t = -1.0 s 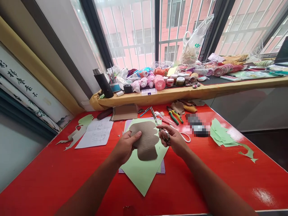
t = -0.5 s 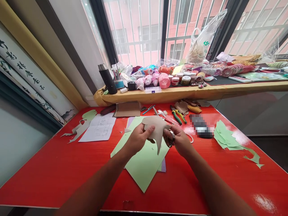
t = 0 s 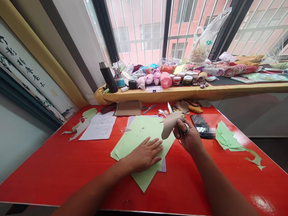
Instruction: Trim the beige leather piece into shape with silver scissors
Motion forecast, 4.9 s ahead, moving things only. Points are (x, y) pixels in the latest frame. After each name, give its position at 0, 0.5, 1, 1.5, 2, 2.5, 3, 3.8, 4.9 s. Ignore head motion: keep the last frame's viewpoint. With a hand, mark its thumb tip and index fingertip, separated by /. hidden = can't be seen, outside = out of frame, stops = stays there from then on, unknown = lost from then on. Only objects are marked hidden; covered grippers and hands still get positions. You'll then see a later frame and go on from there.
beige leather piece: (171, 123) (171, 123) (167, 125) (164, 127) (163, 128) stops
silver scissors: (177, 124) (176, 124) (173, 126) (170, 128) stops
small triangular leather scrap: (128, 130) (128, 130) (128, 130) (128, 130) (127, 129) (128, 129) (131, 128) (149, 138) (149, 138)
left hand: (160, 158)/(164, 148) (139, 136)/(140, 128) (143, 137)/(146, 130) (143, 140)/(148, 143) (127, 128)/(128, 127) (128, 129)/(128, 128) (133, 128)/(132, 130) (121, 131)/(119, 132) (126, 131)/(126, 132)
right hand: (177, 119)/(177, 123) (176, 119)/(177, 123) (172, 121)/(173, 125) (168, 123)/(170, 128) (168, 124)/(170, 128) (168, 123)/(170, 128) (168, 123)/(170, 128) (166, 124)/(169, 130) (166, 124)/(169, 131)

